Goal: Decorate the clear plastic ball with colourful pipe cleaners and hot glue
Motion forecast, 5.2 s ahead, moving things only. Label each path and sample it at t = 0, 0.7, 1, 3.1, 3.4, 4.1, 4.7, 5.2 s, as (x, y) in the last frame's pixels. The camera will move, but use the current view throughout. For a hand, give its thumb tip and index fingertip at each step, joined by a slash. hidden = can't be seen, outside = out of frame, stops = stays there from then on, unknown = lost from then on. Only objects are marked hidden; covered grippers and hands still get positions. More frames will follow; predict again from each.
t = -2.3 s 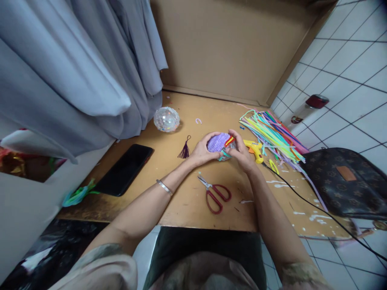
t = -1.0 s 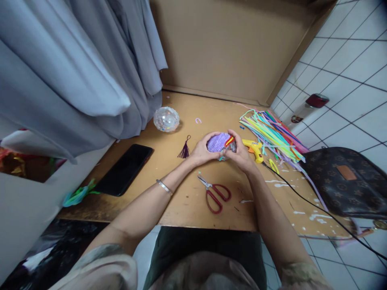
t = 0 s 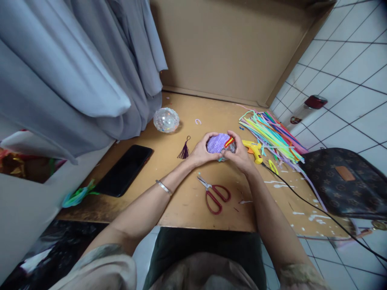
left hand: (222, 157)/(218, 136) (222, 156)/(218, 136) (223, 156)/(218, 136) (222, 154)/(217, 137) (220, 154)/(217, 137) (220, 151)/(216, 135) (214, 139)/(209, 131) (205, 130)/(215, 132)
right hand: (222, 152)/(226, 132) (222, 151)/(227, 131) (221, 152)/(226, 131) (222, 152)/(227, 133) (222, 151)/(225, 134) (220, 151)/(225, 134) (254, 132)/(235, 129) (216, 150)/(229, 125)

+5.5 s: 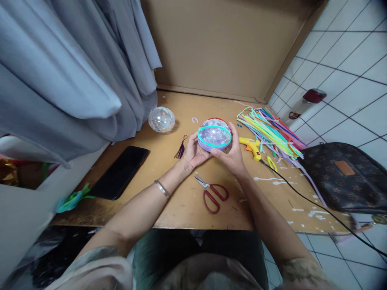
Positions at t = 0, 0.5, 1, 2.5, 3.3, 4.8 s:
clear plastic ball decorated with pipe cleaners: (215, 135) (220, 137) (221, 137) (224, 137) (222, 139) (218, 143)
left hand: (201, 129)/(212, 129) (208, 132)/(215, 133) (206, 132)/(213, 134) (205, 133)/(208, 135) (209, 139)/(206, 135) (214, 148)/(211, 134)
right hand: (209, 151)/(228, 120) (220, 145)/(232, 121) (221, 146)/(229, 121) (226, 146)/(227, 124) (221, 152)/(226, 126) (227, 151)/(222, 128)

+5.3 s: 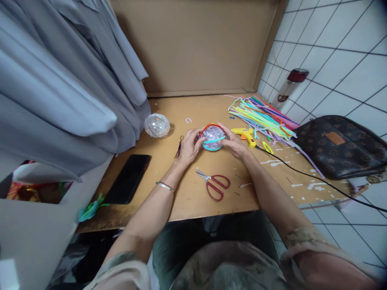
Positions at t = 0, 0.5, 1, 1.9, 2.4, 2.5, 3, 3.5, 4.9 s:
yellow hot glue gun: (246, 134) (246, 134) (246, 134) (246, 134) (246, 134) (246, 134) (246, 134) (246, 134) (253, 126)
left hand: (205, 138)/(204, 131) (208, 142)/(204, 132) (207, 140)/(203, 132) (208, 141)/(203, 132) (216, 151)/(205, 127) (216, 151)/(205, 126) (217, 151)/(208, 127) (215, 152)/(207, 127) (213, 149)/(199, 126)
right hand: (218, 143)/(213, 122) (217, 143)/(213, 123) (216, 142)/(212, 123) (212, 140)/(212, 124) (211, 138)/(209, 124) (211, 138)/(208, 125) (224, 129)/(224, 131) (229, 127)/(230, 136) (260, 133)/(259, 127)

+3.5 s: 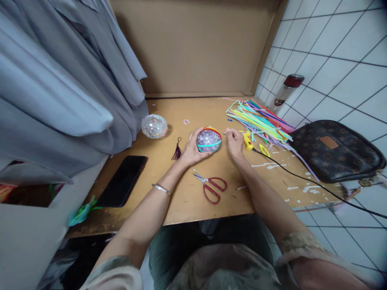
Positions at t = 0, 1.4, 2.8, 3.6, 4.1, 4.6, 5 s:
clear plastic ball decorated with pipe cleaners: (209, 141) (204, 138) (215, 132) stops
yellow hot glue gun: (247, 139) (251, 129) (251, 133) stops
left hand: (212, 154)/(204, 129) (210, 151)/(197, 128) (220, 145)/(206, 122) (207, 136)/(208, 124) (205, 133)/(208, 124) (203, 135)/(204, 136) (205, 135)/(205, 137)
right hand: (227, 130)/(228, 138) (256, 136)/(256, 130) (212, 138)/(221, 122) (221, 136)/(220, 122) stops

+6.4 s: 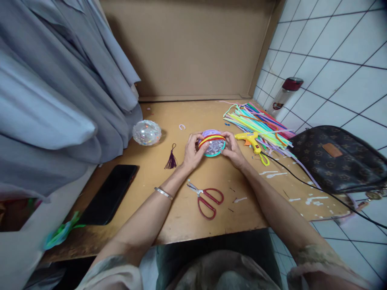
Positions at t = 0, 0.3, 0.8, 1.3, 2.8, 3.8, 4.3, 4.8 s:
left hand: (208, 143)/(204, 140) (205, 140)/(204, 141) (207, 143)/(207, 142) (210, 150)/(207, 142) (208, 146)/(209, 140) (205, 143)/(201, 138) (206, 145)/(203, 136) (215, 160)/(203, 132)
right hand: (218, 151)/(222, 137) (221, 141)/(223, 139) (220, 142)/(225, 142) (222, 146)/(225, 142) (225, 142)/(229, 141) (238, 129)/(229, 134) (227, 136)/(225, 140) (229, 135)/(222, 140)

